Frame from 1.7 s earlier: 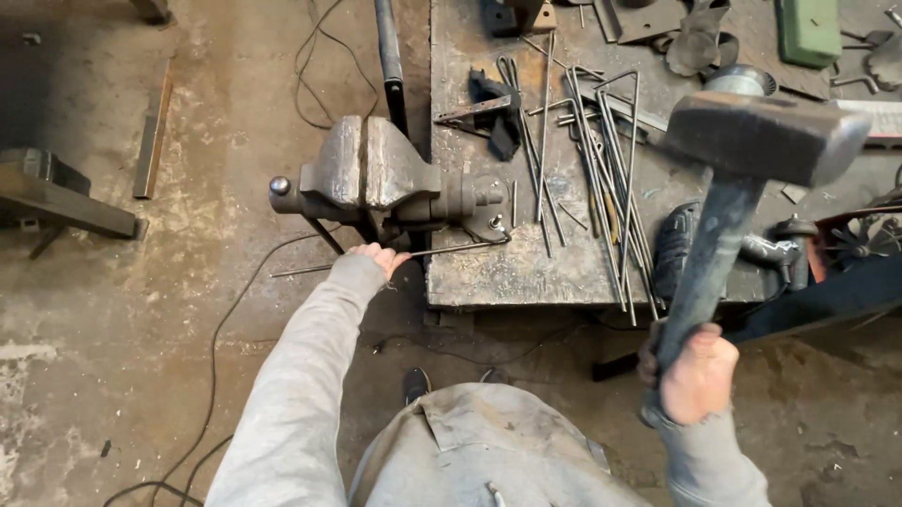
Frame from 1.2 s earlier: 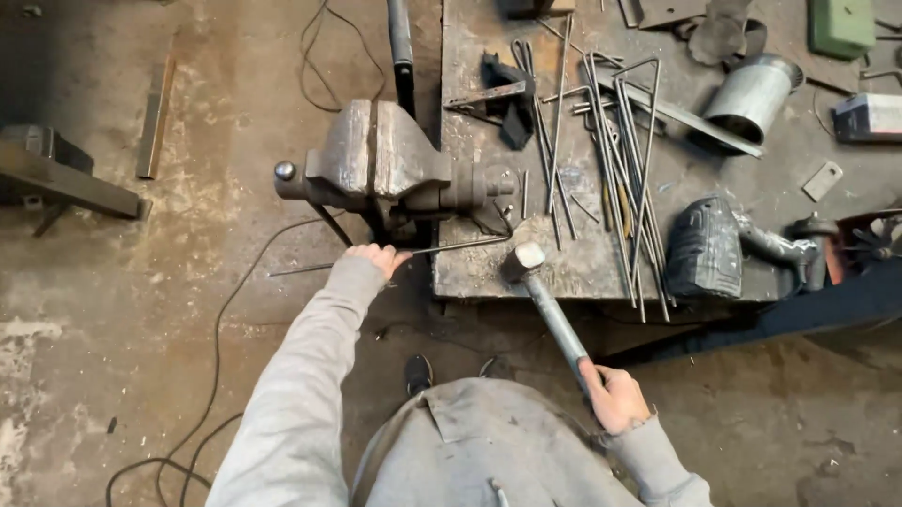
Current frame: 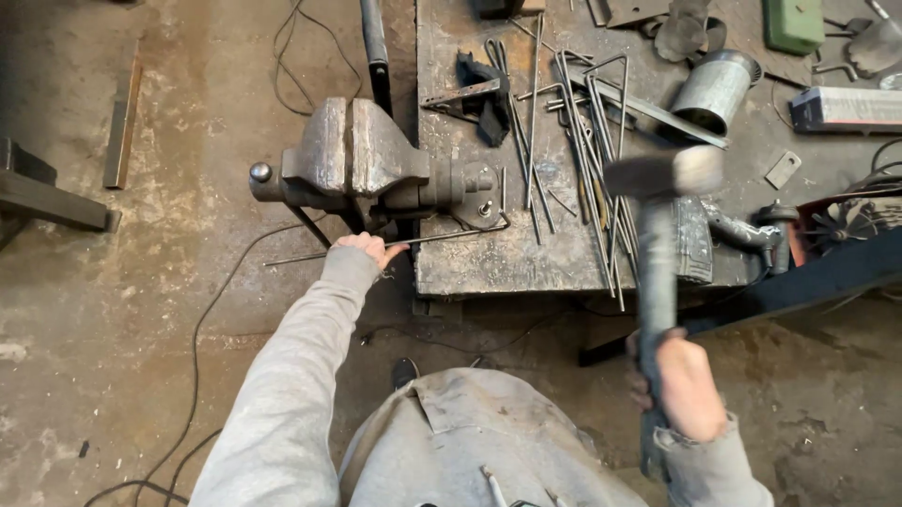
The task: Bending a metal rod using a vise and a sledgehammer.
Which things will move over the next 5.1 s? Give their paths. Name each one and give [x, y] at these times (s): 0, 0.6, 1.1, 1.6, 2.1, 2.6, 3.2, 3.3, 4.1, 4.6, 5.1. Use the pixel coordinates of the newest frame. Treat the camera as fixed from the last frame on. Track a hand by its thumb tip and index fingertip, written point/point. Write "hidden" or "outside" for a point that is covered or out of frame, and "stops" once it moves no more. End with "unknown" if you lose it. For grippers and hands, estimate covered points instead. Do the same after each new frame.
short-handled sledgehammer: [658, 246] [570, 277] [671, 231] [571, 270] [671, 223] [525, 255] [667, 227] [647, 231] [534, 258] [576, 245] [610, 242]
left hand: [405, 250]/[374, 254] [402, 253]/[371, 249] [407, 251]/[376, 253] [413, 244]/[382, 247] [390, 248]/[407, 237] [401, 247]/[391, 238] [411, 249]/[382, 252] [412, 249]/[383, 251] [408, 250]/[380, 248] [406, 254]/[375, 257] [404, 252]/[373, 255]
right hand: [659, 336]/[632, 358] [590, 318]/[576, 355] [655, 309]/[624, 320] [599, 321]/[585, 356] [681, 319]/[637, 343] [565, 316]/[562, 350] [688, 314]/[635, 341] [661, 320]/[621, 342] [558, 308]/[549, 338] [578, 311]/[570, 340] [624, 325]/[613, 355]

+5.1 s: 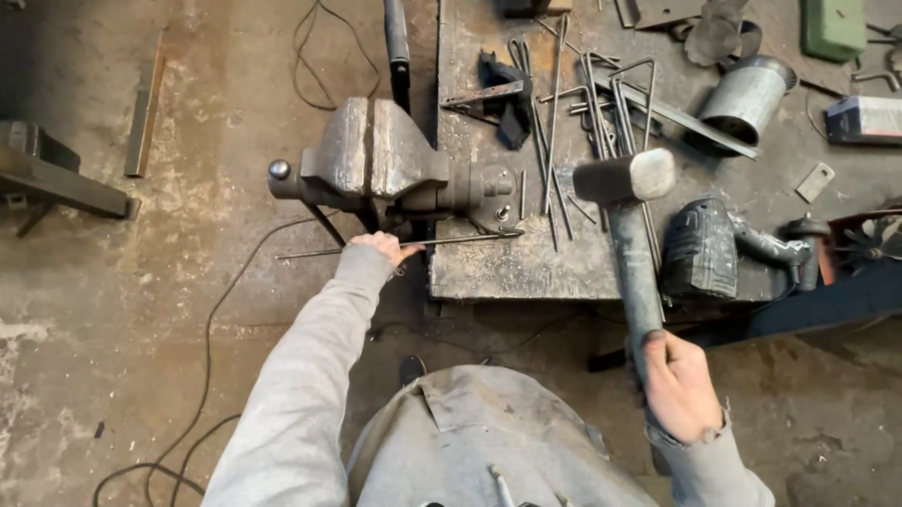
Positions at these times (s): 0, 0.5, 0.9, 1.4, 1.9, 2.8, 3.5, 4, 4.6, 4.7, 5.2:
short-handled sledgehammer: [633, 246] [581, 239] [592, 257] [718, 243] [585, 257] [575, 298] [560, 271] [585, 312] [561, 278] [529, 286] [549, 316]
thin steel rod with looped end: [409, 244] [399, 241] [417, 245] [414, 242] [411, 231] [413, 242] [414, 243] [416, 260] [411, 259] [403, 260] [416, 261]
left hand: [420, 249]/[388, 252] [415, 252]/[383, 255] [430, 251]/[400, 250] [427, 249]/[394, 251] [423, 246]/[392, 249] [427, 243]/[394, 244] [432, 251]/[400, 250] [430, 263]/[400, 268] [429, 263]/[397, 271] [425, 263]/[395, 269] [415, 266]/[402, 260]
right hand: [645, 332]/[631, 362] [605, 306]/[598, 342] [598, 323]/[588, 343] [703, 336]/[663, 357] [616, 316]/[596, 355] [601, 347]/[594, 384] [577, 330]/[574, 357] [611, 367]/[602, 402] [573, 332]/[571, 359] [554, 336]/[559, 362] [582, 371]/[577, 401]

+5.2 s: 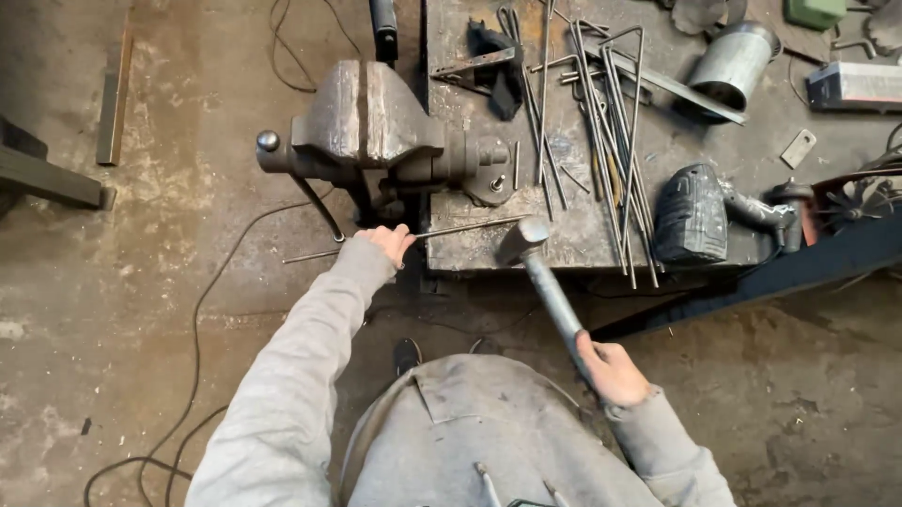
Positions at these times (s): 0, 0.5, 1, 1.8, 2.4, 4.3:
short-handled sledgehammer: [545, 286] [726, 227] [569, 281] [546, 250] [565, 285] [650, 362]
thin steel rod with looped end: [411, 237] [408, 241] [409, 246] [407, 236] [418, 249] [541, 80]
thin steel rod with L-shaped end: [599, 155] [599, 155] [599, 155] [599, 155] [599, 155] [591, 177]
left hand: [410, 241]/[397, 236] [409, 245]/[397, 242] [412, 247]/[399, 247] [411, 246]/[396, 245] [418, 253]/[403, 251] [546, 209]/[541, 200]
right hand: [580, 338]/[576, 368] [688, 315]/[657, 315] [581, 326]/[578, 359] [567, 302]/[565, 325] [588, 329]/[579, 363] [660, 420]/[659, 433]

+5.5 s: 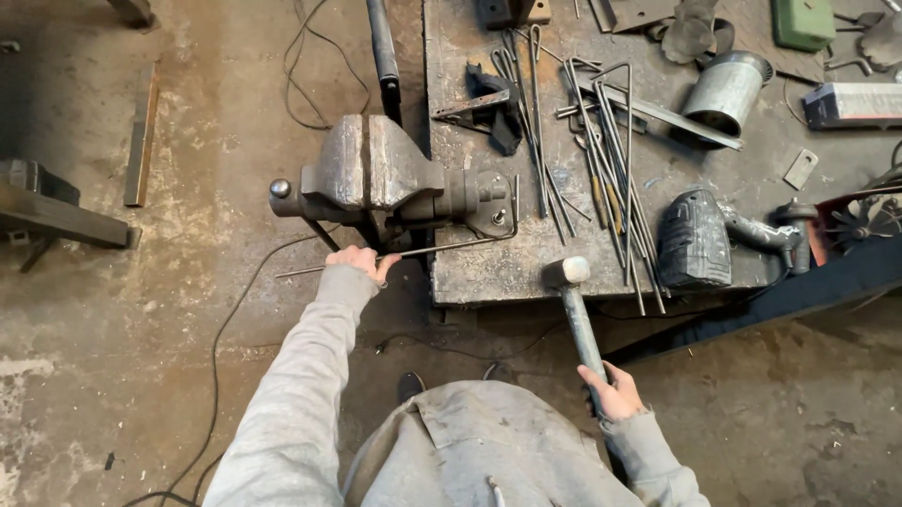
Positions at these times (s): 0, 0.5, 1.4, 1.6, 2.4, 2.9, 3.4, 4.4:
short-handled sledgehammer: [579, 320] [598, 297] [570, 301] [596, 287] [590, 267] [678, 249] [581, 265] [578, 305]
left hand: [398, 257]/[368, 266] [393, 262]/[367, 267] [392, 267]/[366, 266] [388, 268]/[362, 268] [386, 269]/[363, 266] [398, 265]/[367, 266] [398, 270]/[371, 272] [420, 262]/[410, 258]
right hand: [581, 367]/[582, 375] [617, 322]/[600, 358] [595, 325]/[585, 363] [619, 318]/[605, 356] [613, 298]/[591, 337] [704, 297]/[662, 329] [587, 293]/[576, 329] [592, 338]/[593, 369]

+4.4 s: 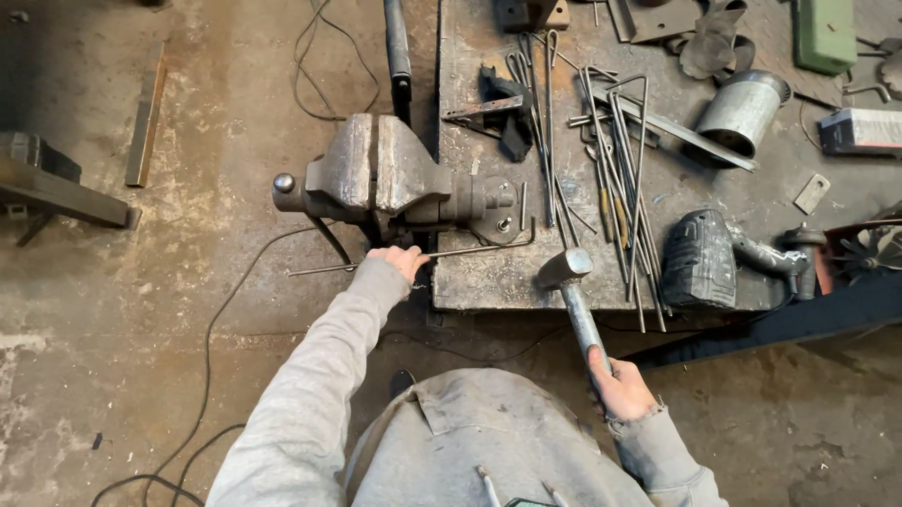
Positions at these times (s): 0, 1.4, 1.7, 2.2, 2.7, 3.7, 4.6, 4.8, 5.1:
short-handled sledgehammer: [581, 315] [632, 270] [614, 267] [600, 274] [588, 276] [554, 281] [597, 284] [637, 297] [597, 329]
left hand: [425, 260]/[414, 256] [430, 250]/[402, 251] [435, 248]/[407, 246] [432, 259]/[404, 262] [429, 255]/[402, 255] [418, 249]/[397, 246] [425, 254]/[395, 250] [425, 258]/[395, 257] [418, 277]/[395, 274]
right hand: [593, 350]/[591, 381] [645, 316]/[615, 344] [636, 310]/[605, 343] [608, 301]/[591, 344] [602, 303]/[584, 339] [575, 316]/[568, 346] [618, 338]/[604, 360] [657, 354]/[637, 380] [617, 384]/[602, 407]

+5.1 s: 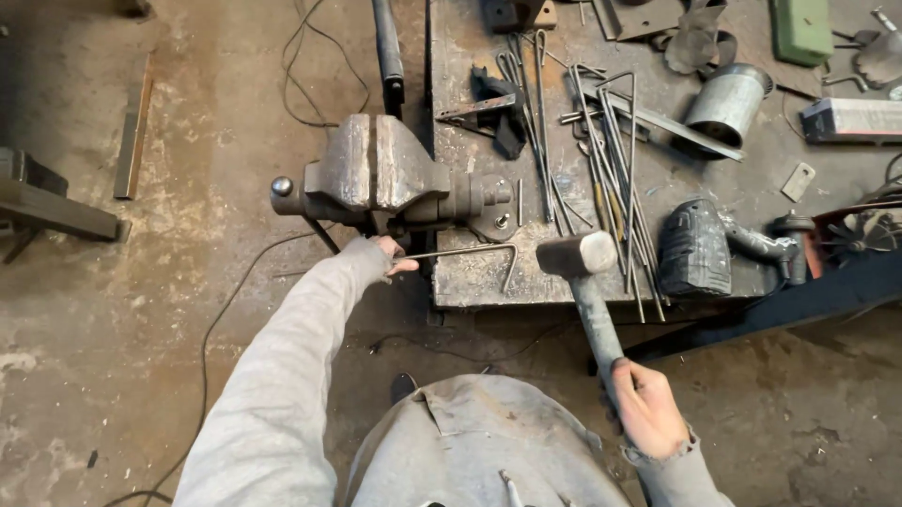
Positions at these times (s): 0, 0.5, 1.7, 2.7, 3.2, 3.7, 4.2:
short-handled sledgehammer: [593, 310] [608, 355] [613, 355] [690, 232] [607, 267] [538, 272] [694, 224]
left hand: [416, 269]/[393, 268] [411, 270]/[398, 259] [422, 266]/[410, 266] [421, 262]/[413, 262] [414, 271]/[411, 270] stops
right hand: [615, 362]/[602, 385] [620, 400]/[610, 428] [625, 396]/[614, 425] [693, 298]/[646, 315] [625, 307]/[612, 341] [561, 303]/[561, 324] [653, 301]/[634, 321]

